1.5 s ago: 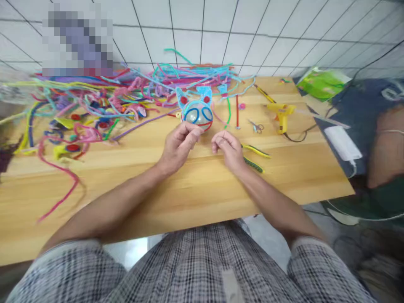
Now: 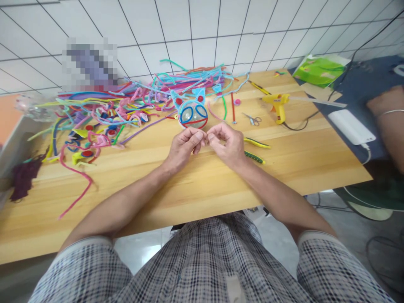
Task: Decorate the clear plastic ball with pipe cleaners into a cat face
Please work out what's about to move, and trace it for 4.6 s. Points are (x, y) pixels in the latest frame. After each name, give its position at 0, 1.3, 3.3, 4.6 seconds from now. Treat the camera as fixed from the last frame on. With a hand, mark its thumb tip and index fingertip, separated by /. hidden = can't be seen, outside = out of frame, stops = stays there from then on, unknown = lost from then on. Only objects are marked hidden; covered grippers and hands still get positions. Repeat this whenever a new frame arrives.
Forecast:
clear plastic ball with cat face: (193, 114) (193, 121) (201, 125) (198, 124)
yellow hot glue gun: (277, 105) (277, 105) (279, 103) (236, 101)
left hand: (204, 133)/(204, 140) (202, 138)/(183, 117) (209, 139)/(192, 116) (206, 138)/(189, 116)
right hand: (207, 136)/(209, 139) (228, 129)/(228, 125) (272, 113)/(275, 113) (233, 116)/(233, 116)

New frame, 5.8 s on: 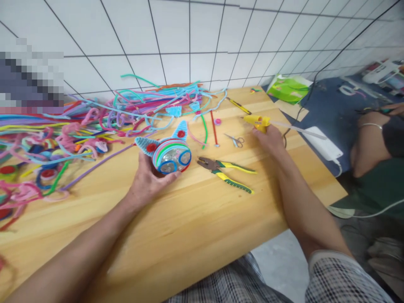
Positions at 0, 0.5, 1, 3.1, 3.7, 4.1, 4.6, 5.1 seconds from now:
clear plastic ball with cat face: (172, 157) (175, 155) hidden hidden (180, 155) (181, 154) (189, 159) (184, 157)
yellow hot glue gun: (259, 123) (259, 123) (252, 130) stops
green pipe cleaner: (206, 129) (206, 129) (206, 129) (189, 150) (178, 156) (179, 146) (175, 154) (199, 121)
right hand: (253, 129)/(255, 129) (252, 131)/(257, 129) (239, 141)/(238, 141) (191, 146)/(191, 149) (190, 140)/(192, 148) (194, 132)/(200, 129) (196, 134)/(196, 138) (207, 120)/(207, 119)

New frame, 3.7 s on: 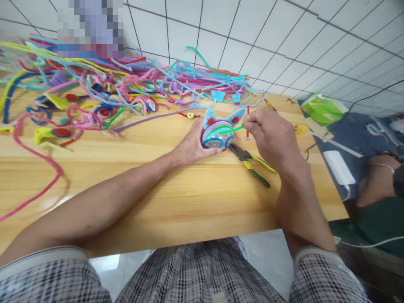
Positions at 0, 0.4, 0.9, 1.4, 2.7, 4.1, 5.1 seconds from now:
clear plastic ball with cat face: (218, 135) (219, 134) (224, 141) (220, 138) (219, 137) (218, 116) (218, 116)
green pipe cleaner: (241, 128) (252, 119) (246, 124) (244, 110) (244, 121) stops
short red pipe cleaner with yellow button: (190, 115) (190, 115) (190, 115) (190, 115) (226, 99) (222, 143) (196, 124)
left hand: (223, 153)/(215, 120) (224, 152)/(217, 121) (222, 160)/(225, 126) (224, 156)/(220, 124) (223, 147)/(216, 121) (225, 152)/(219, 160) (201, 122)/(199, 133)
right hand: (246, 120)/(240, 129) (255, 114)/(256, 114) (256, 116)/(251, 121) (245, 113)/(246, 112) (232, 101)/(228, 102) (228, 151)/(218, 148) (225, 155)/(221, 152)

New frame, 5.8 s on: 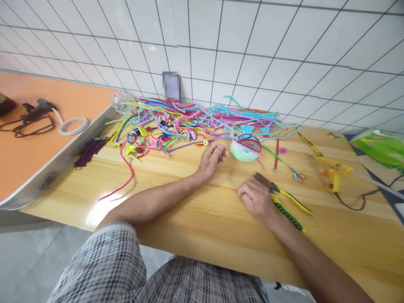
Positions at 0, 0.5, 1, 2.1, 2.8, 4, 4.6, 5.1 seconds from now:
bent orange pipe cleaner: hidden hidden hidden hidden hidden (260, 96) (265, 105) (279, 90)
left hand: (224, 144)/(224, 152) (217, 126)/(217, 128) (205, 121)/(202, 115) (234, 125)/(236, 114) (235, 126)/(237, 117) (236, 124)/(238, 119) (236, 124)/(237, 120) (235, 125)/(237, 123)
right hand: (244, 188)/(241, 199) (239, 187)/(233, 189) (238, 186)/(232, 190) (237, 187)/(232, 190) (264, 110)/(258, 111) (259, 103)/(257, 103) (263, 104)/(258, 105) (275, 88)/(275, 92)

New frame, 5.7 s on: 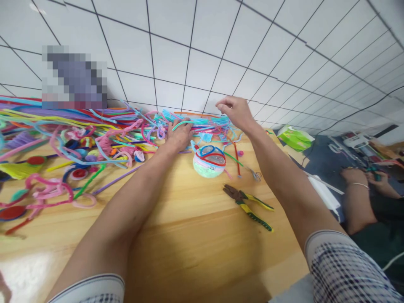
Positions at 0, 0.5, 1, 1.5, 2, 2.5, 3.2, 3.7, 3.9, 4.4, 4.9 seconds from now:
clear plastic ball with cat face: (209, 161) (209, 161) (209, 161) (209, 161) (209, 161) (209, 161) (209, 162) (213, 177) (214, 178) (214, 180) (214, 182)
long orange pipe cleaner: (201, 114) (199, 111) (321, 39) (252, 160) (260, 194) (245, 202) (239, 159) (231, 175) (233, 179) (228, 184) (224, 181)
left hand: (192, 131)/(193, 127) (192, 131)/(194, 127) (191, 126)/(189, 122) (182, 86)/(181, 102) (248, 184)/(231, 185) (249, 197)/(241, 205) (208, 155)/(195, 156) (223, 189)/(199, 161) (224, 189)/(203, 162) (225, 194)/(208, 166) (220, 188)/(210, 166)
right hand: (216, 104)/(216, 108) (201, 115)/(200, 117) (278, 62)/(257, 76) (261, 175)/(256, 182) (263, 190)/(261, 197) (242, 202)/(232, 197) (226, 150)/(230, 153) (231, 180)/(232, 179) (236, 184)/(235, 181) (234, 182)/(227, 183) (230, 179)/(224, 180)

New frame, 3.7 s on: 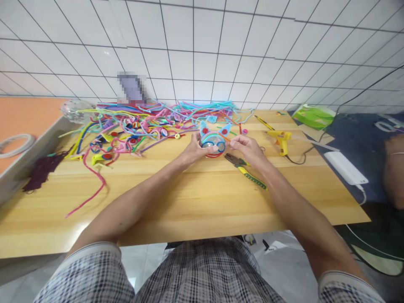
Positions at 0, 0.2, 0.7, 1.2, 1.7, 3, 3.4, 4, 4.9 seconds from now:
left hand: (220, 149)/(205, 134) (222, 152)/(209, 136) (223, 154)/(212, 138) (218, 149)/(214, 138) (212, 144)/(211, 137) unknown
right hand: (226, 143)/(230, 146) (230, 145)/(232, 146) (228, 144)/(224, 146) (226, 143)/(223, 145) (235, 144)/(229, 145) (228, 149)/(220, 146) (227, 148)/(221, 146) (226, 149)/(224, 147) (227, 149)/(229, 147)

